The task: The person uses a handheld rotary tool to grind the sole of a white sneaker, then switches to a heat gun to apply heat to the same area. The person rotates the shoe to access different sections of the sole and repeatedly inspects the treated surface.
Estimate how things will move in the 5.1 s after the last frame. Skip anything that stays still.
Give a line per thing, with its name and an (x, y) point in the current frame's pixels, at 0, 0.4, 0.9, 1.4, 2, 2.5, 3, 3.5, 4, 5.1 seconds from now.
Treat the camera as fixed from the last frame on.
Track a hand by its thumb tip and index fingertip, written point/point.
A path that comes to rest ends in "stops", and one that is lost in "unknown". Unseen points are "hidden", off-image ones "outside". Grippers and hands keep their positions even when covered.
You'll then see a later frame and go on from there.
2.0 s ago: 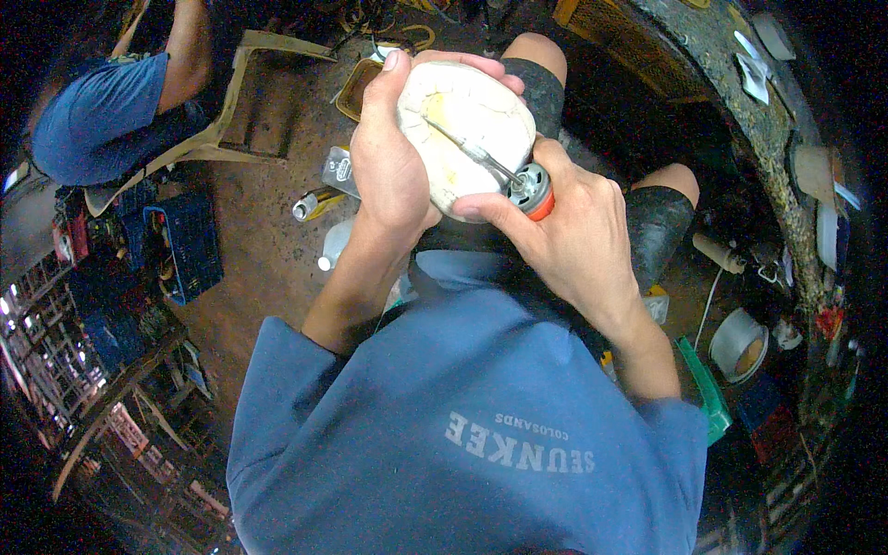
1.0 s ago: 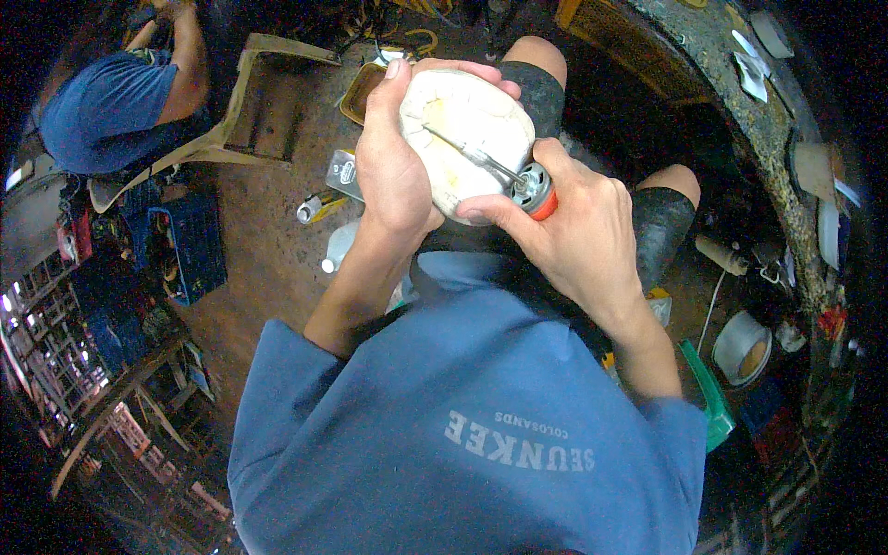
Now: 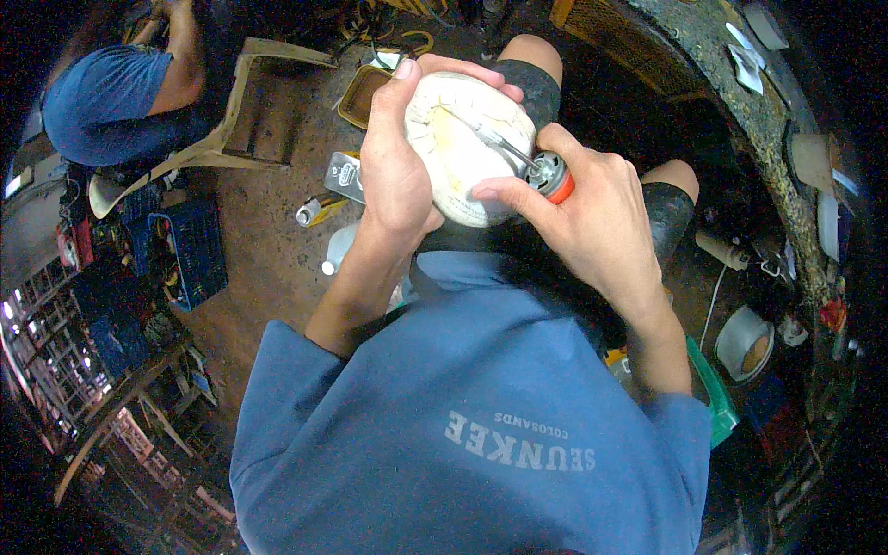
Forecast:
orange rotary tool: (551, 178) (546, 184) (539, 211) (524, 233) (518, 229) (524, 223) (521, 235) (526, 235) (539, 234) (527, 228)
left hand: (394, 60)/(488, 71) (396, 61)/(487, 70) (385, 67)/(473, 62) (368, 72)/(460, 61) (367, 77)/(466, 67) (368, 73)/(464, 62) (364, 78)/(450, 60) (374, 75)/(459, 60) stops
right hand: (483, 194)/(541, 165) (481, 197)/(536, 164) (477, 223)/(534, 140) (468, 244)/(533, 144) (448, 237)/(541, 142) (461, 223)/(536, 144) (460, 245)/(532, 141) (468, 242)/(535, 143) (478, 240)/(531, 142) (467, 229)/(531, 138)

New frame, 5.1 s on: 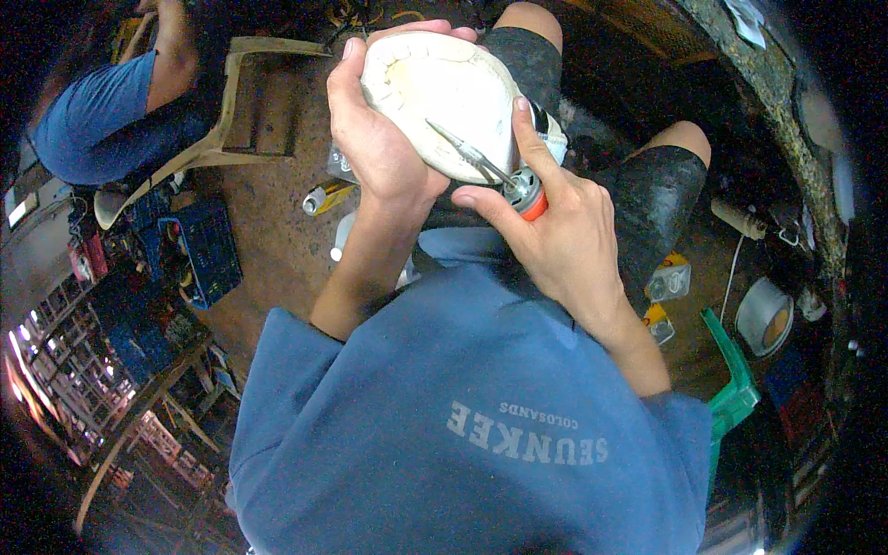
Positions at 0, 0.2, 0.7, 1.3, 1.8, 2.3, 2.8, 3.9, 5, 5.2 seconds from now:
white sneaker with black trim: (448, 107) (444, 109) (453, 114) (450, 112) (440, 120) (445, 119) (448, 116) (705, 77) (631, 109) (626, 121)
orange rotary tool: (524, 194) (528, 192) (528, 202) (529, 187) (517, 193) (516, 192) (526, 177) (615, 184) (643, 134) (643, 138)
left hand: (344, 48)/(438, 23) (340, 51)/(432, 24) (345, 50)/(439, 27) (342, 53)/(434, 28) (340, 54)/(433, 30) (341, 54)/(441, 32) (350, 53)/(455, 36) outside/(579, 30) (570, 29)/(571, 29) (576, 21)/(578, 26)
right hand: (459, 199)/(521, 99) (461, 198)/(522, 99) (470, 214)/(518, 109) (462, 191)/(521, 105) (455, 203)/(517, 111) (449, 207)/(520, 124) (445, 187)/(524, 128) (599, 133)/(588, 103) (611, 158)/(679, 76) (614, 162)/(675, 81)

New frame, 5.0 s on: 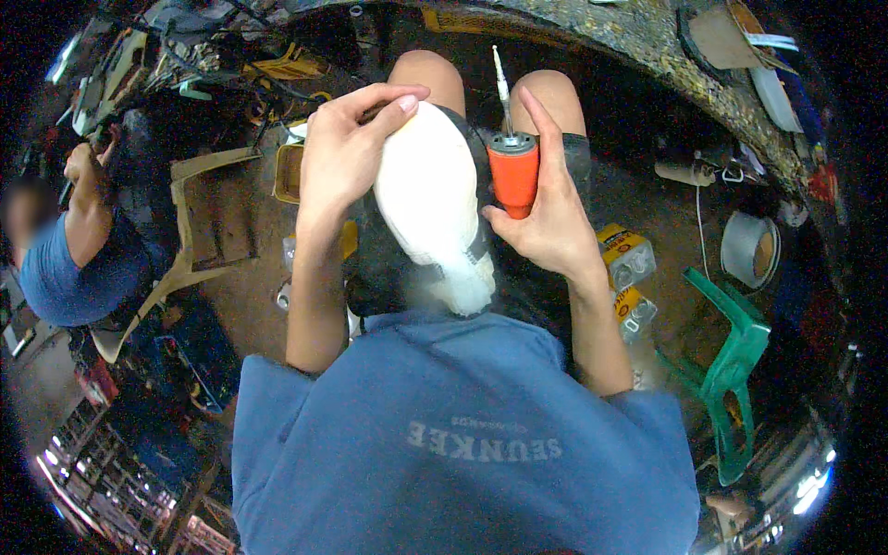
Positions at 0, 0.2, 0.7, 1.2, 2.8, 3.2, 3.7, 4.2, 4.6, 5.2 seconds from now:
white sneaker with black trim: (434, 201) (454, 196) (477, 206) (477, 206) (477, 206) (477, 206) (477, 206) (477, 206) (422, 203) (354, 216)
orange rotary tool: (513, 169) (518, 171) (522, 178) (516, 180) (506, 176) (507, 187) (496, 190) (497, 187) (506, 190) (535, 198)
left hand: (411, 102)/(417, 96) (423, 82)/(431, 83) (354, 106)/(341, 94) (360, 222)/(348, 201) (502, 56)/(516, 66) (489, 37)/(496, 37) outside (575, 55)/outside (399, 89)/(386, 74) (240, 157)/(322, 118)
right hand: (495, 203)/(530, 93) (501, 204)/(531, 98) (498, 210)/(530, 110) (494, 210)/(522, 111) (487, 201)/(533, 105) (487, 214)/(529, 113) (481, 218)/(519, 115) (482, 219)/(514, 120) (470, 233)/(522, 115) (490, 226)/(553, 120)

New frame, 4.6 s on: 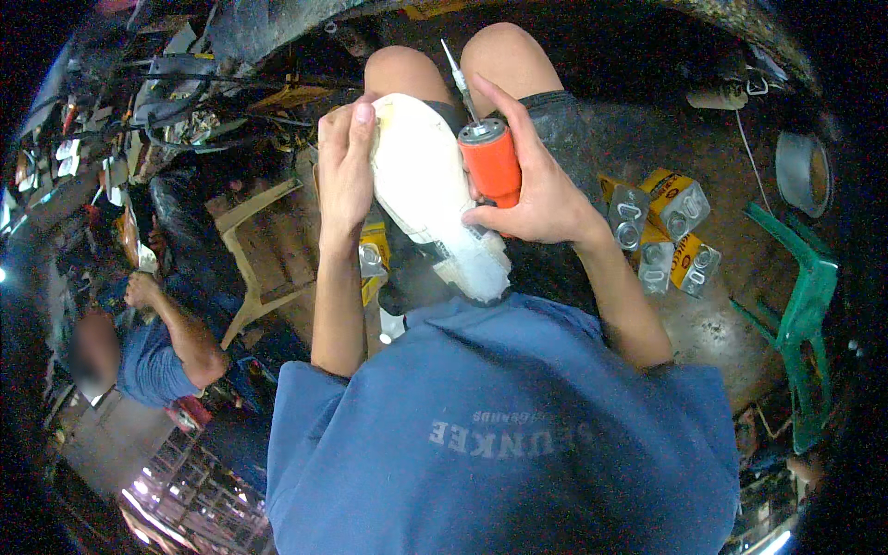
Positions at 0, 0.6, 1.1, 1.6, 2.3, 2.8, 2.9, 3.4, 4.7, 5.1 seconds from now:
white sneaker with black trim: (426, 191) (358, 220) (373, 238) (399, 230) (337, 218) (375, 194) (379, 195) (358, 203) (343, 199) (348, 201)
orange rotary tool: (491, 160) (521, 160) (519, 174) (517, 176) (512, 179) (395, 190) (399, 191) (410, 253) (388, 260) (384, 265)
left hand: (358, 98)/(354, 85) (247, 196)/(298, 147) (258, 188)/(298, 153) (290, 182)/(328, 152) (235, 197)/(278, 145) (280, 192)/(330, 143) (285, 189)/(347, 141) (268, 200)/(299, 151) (255, 206)/(286, 159) (266, 207)/(288, 166)
right hand: (471, 210)/(482, 81) (486, 199)/(517, 75) (496, 209)/(507, 104) (494, 212)/(504, 108) (489, 213)/(497, 108) (354, 221)/(360, 110) (354, 223)/(370, 116) (409, 289)/(369, 169) (350, 287)/(355, 182) (349, 296)/(354, 183)

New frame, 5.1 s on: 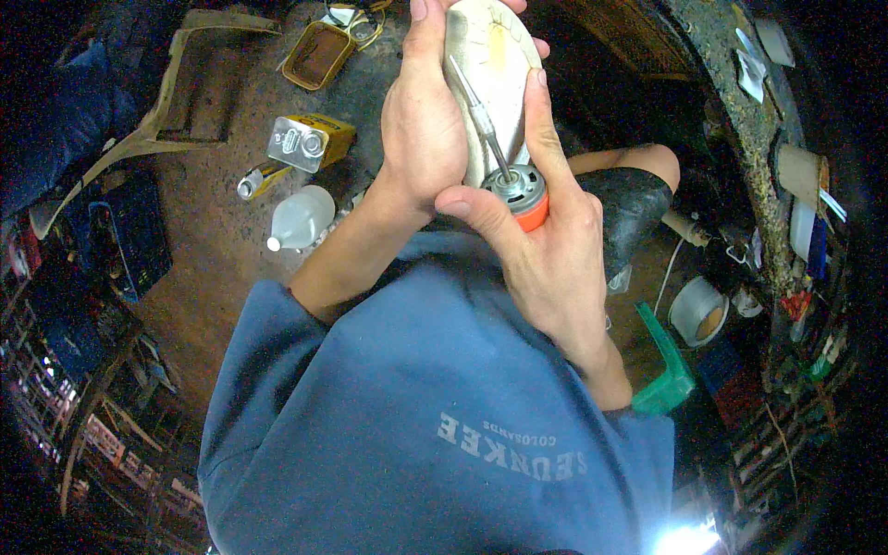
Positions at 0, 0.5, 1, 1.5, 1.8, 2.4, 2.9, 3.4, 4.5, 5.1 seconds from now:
white sneaker with black trim: (490, 90) (481, 94) (479, 95) (487, 118) (504, 130) (502, 141) (493, 141) (498, 143) (503, 147) (501, 115)
orange rotary tool: (518, 198) (517, 196) (536, 216) (592, 227) (576, 178) (557, 178) (537, 187) (554, 191) (555, 183) (595, 195)
left hand: (407, 2)/(509, 2) (405, 5)/(501, 7) outside outside/(535, 23) (459, 13)/(555, 42) (468, 34)/(552, 58) (460, 39)/(538, 53) (451, 32)/(543, 51) (468, 38)/(565, 59) (494, 55)/(571, 3)
right hand: (438, 200)/(530, 87) (439, 198)/(526, 90) (476, 211)/(553, 87) (565, 186)/(587, 122) (499, 180)/(587, 66) (480, 184)/(563, 62) (475, 206)/(545, 65) (493, 196)/(561, 71) (492, 191)/(564, 78) (601, 147)/(603, 75)

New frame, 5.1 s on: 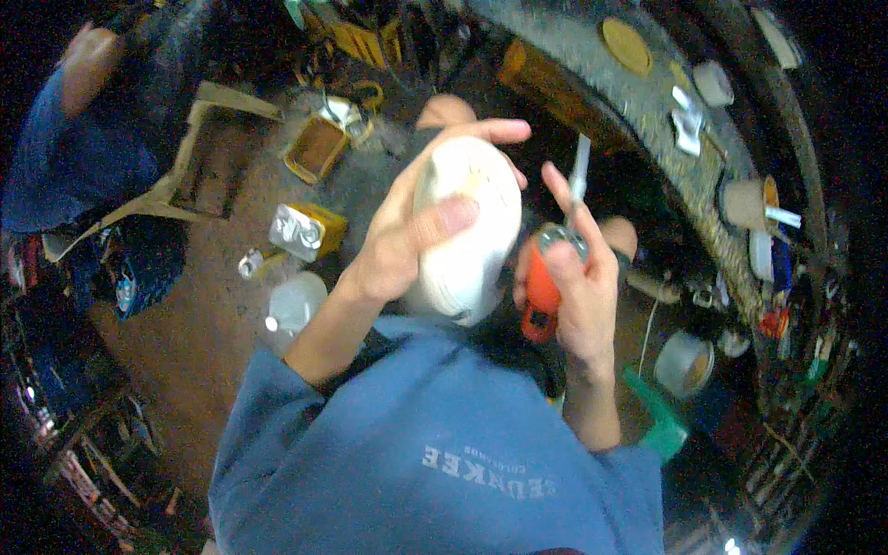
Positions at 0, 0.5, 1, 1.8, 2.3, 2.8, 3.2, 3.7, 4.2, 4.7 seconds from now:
white sneaker with black trim: (468, 229) (494, 223) (447, 187) (360, 131) (371, 150) (612, 111) (765, 212) (753, 176) (691, 121) (569, 127)
orange rotary tool: (548, 275) (565, 274) (559, 277) (564, 194) outside (590, 9) stops
left hand: (461, 195)/(518, 131) (529, 241)/(561, 169) (475, 177)/(466, 112) (225, 72)/(265, 44) (229, 65)/(295, 27) outside unknown
right hand: (541, 240)/(549, 177) (519, 277)/(544, 184) (497, 298)/(527, 187) (523, 219)/(581, 127) (533, 1)/outside (655, 209)/(638, 150) (730, 254)/(721, 228) (737, 241)/(728, 183) (691, 199)/(664, 145) (625, 240)/(614, 239)

